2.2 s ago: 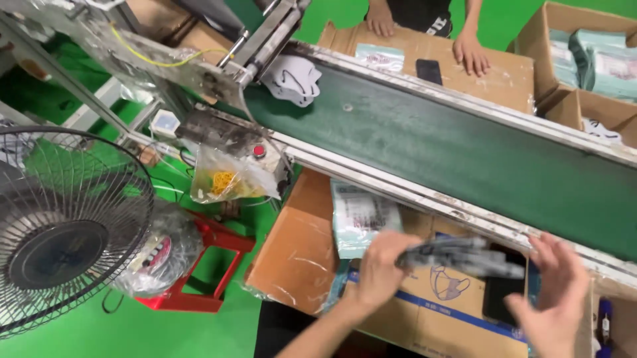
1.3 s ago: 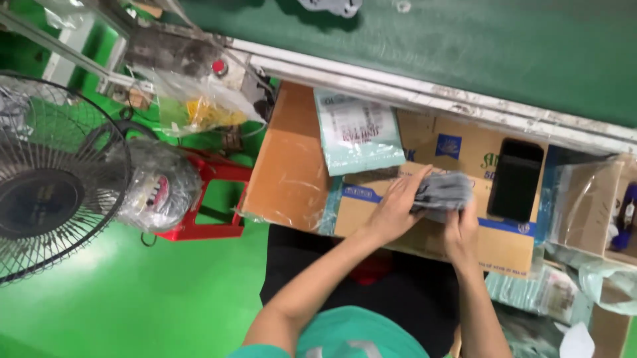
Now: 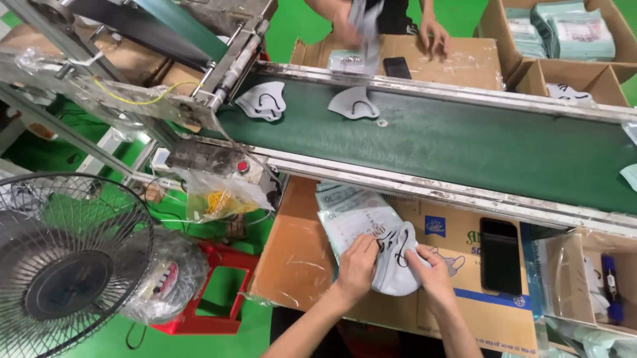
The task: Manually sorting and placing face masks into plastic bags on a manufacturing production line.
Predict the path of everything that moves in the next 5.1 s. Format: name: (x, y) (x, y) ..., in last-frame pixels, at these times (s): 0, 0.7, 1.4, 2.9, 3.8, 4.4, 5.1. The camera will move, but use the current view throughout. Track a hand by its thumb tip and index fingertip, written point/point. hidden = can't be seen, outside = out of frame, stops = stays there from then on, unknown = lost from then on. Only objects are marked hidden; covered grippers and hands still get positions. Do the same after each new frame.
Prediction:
stack of white face masks: (396, 261) (392, 246) (388, 258) (395, 295) hidden hidden hidden
mint-green printed plastic bag: (360, 227) (376, 222) (382, 257) (390, 288) hidden hidden hidden
pile of empty mint-green bags: (343, 204) (343, 204) (343, 204) (343, 204) (365, 217) (363, 210) (325, 219)
stack of white face masks: hidden hidden hidden (335, 105) (335, 105) (335, 105) (299, 100)
left hand: (374, 254)/(378, 245) (389, 248)/(381, 230) (399, 287)/(400, 264) (385, 276)/(385, 273) (344, 244)/(330, 226) (345, 221)/(332, 204) (309, 240)/(290, 218)
right hand: (407, 253)/(406, 244) (415, 243)/(423, 231) (422, 273)/(429, 261) (415, 277)/(414, 279) (401, 239)/(404, 224) (388, 223)/(398, 206) (318, 125)/(297, 100)

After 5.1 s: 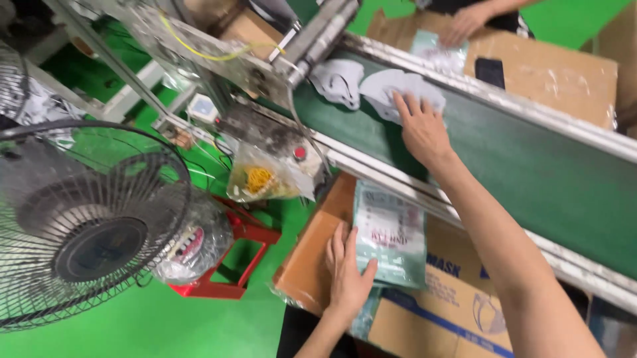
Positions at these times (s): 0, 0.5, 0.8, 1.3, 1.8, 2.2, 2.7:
stack of white face masks: (400, 94) (490, 271) (511, 304) (516, 329) (509, 322) (501, 316) (428, 282)
left hand: (373, 256)/(356, 226) (457, 274)/(460, 251) (483, 337)/(491, 277) (498, 351)/(496, 278) (484, 330)/(492, 282) (430, 291)/(437, 278) (410, 262)/(418, 256)
right hand: (410, 128)/(398, 94) (504, 304)/(536, 261) (495, 339)/(542, 297) (504, 340)/(552, 302) (505, 335)/(544, 310) (514, 329)/(530, 316) (441, 283)/(442, 271)

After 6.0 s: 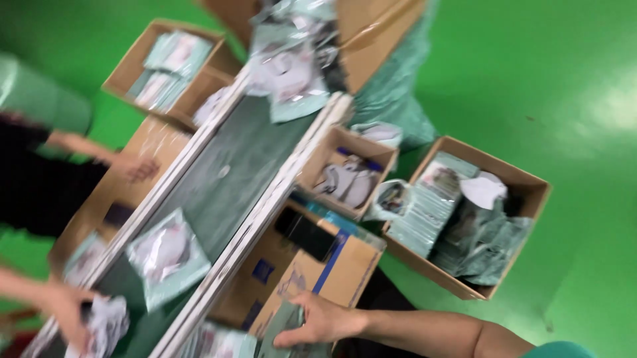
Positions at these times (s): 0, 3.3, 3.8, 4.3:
left hand: (247, 350)/(238, 332) outside outside outside

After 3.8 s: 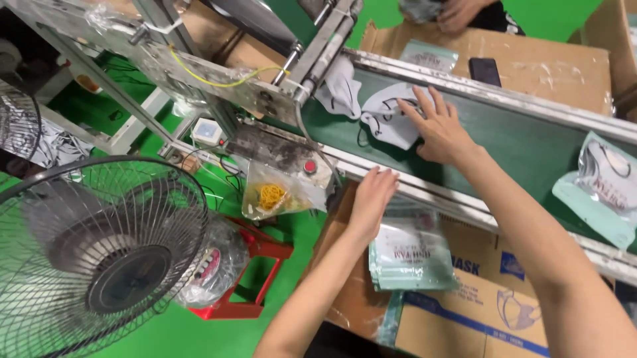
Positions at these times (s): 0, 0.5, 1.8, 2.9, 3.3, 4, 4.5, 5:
stack of white face masks: (396, 115) (400, 106) (372, 234) (499, 307) (502, 314) (490, 270) (434, 271) (474, 282)
mint-green printed plastic bag: (410, 247) (410, 247) (410, 247) (410, 247) (410, 247) (408, 213) (441, 245) (476, 252)
left hand: (390, 177)/(385, 167) (377, 145)/(369, 157) (356, 253)/(351, 237) (480, 330)/(475, 266) (478, 328)/(484, 268) (398, 256)/(404, 247) (423, 257)/(430, 252) (439, 275)/(430, 254)
right hand: (427, 143)/(398, 98) (420, 130)/(402, 109) (406, 178)/(399, 170) (472, 317)/(525, 276) (472, 318)/(532, 280) (500, 275)/(499, 268) (440, 262)/(441, 257) (475, 280)/(483, 271)

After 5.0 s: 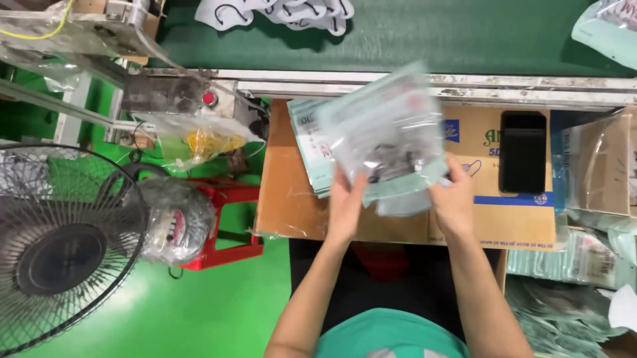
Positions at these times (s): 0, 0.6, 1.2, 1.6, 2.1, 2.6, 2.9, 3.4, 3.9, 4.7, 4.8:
stack of white face masks: (400, 169) (392, 133) (421, 237) (436, 236) (422, 236) (406, 219) (463, 201) (540, 178) outside outside outside
mint-green printed plastic bag: (388, 137) (394, 132) (419, 209) (432, 216) (420, 219) (402, 205) (465, 191) (543, 167) outside outside outside
stack of white face masks: (304, 12) (304, 12) (304, 12) (304, 12) (304, 12) (304, 12) (304, 12) outside (395, 94) (520, 209) (534, 219)
left hand: (373, 174)/(361, 156) (426, 204)/(426, 186) (385, 190)/(386, 182) (388, 194)/(387, 189) (398, 201)/(395, 195) (387, 186)/(385, 179) (422, 188)/(417, 160) (356, 188)/(349, 161) (368, 140)/(360, 100) (418, 198)/(414, 185) (423, 200)/(418, 188)
right hand: (424, 166)/(431, 154) (427, 158)/(427, 147) (454, 170)/(464, 151) (462, 162)/(461, 154) (431, 177)/(427, 174) (415, 207)/(412, 190) (513, 189)/(512, 179) (320, 38)/outside (372, 136)/(363, 109) outside outside

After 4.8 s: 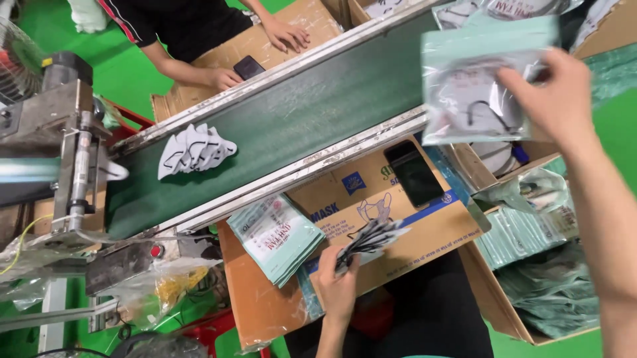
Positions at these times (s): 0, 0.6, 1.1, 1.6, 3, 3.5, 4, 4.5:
stack of white face masks: (370, 241) (369, 240) (364, 244) (369, 252) (311, 240) (296, 236) (285, 257) (318, 275)
mint-green printed plastic bag: (276, 235) (276, 235) (276, 235) (276, 235) (282, 228) (272, 226) (298, 251) (332, 252)
left hand: (356, 254)/(346, 247) (377, 250)/(355, 217) (381, 259)/(341, 221) (388, 265)/(342, 225) (310, 254)/(303, 253) (303, 245)/(290, 240) (318, 276)/(312, 261) (300, 271)/(300, 264)
right hand: (503, 75)/(520, 67) (391, 261)/(377, 196) (377, 245)/(368, 189) (381, 254)/(374, 214) (334, 235)/(334, 222) (341, 236)/(336, 227) (348, 235)/(344, 223) (360, 226)/(360, 209)

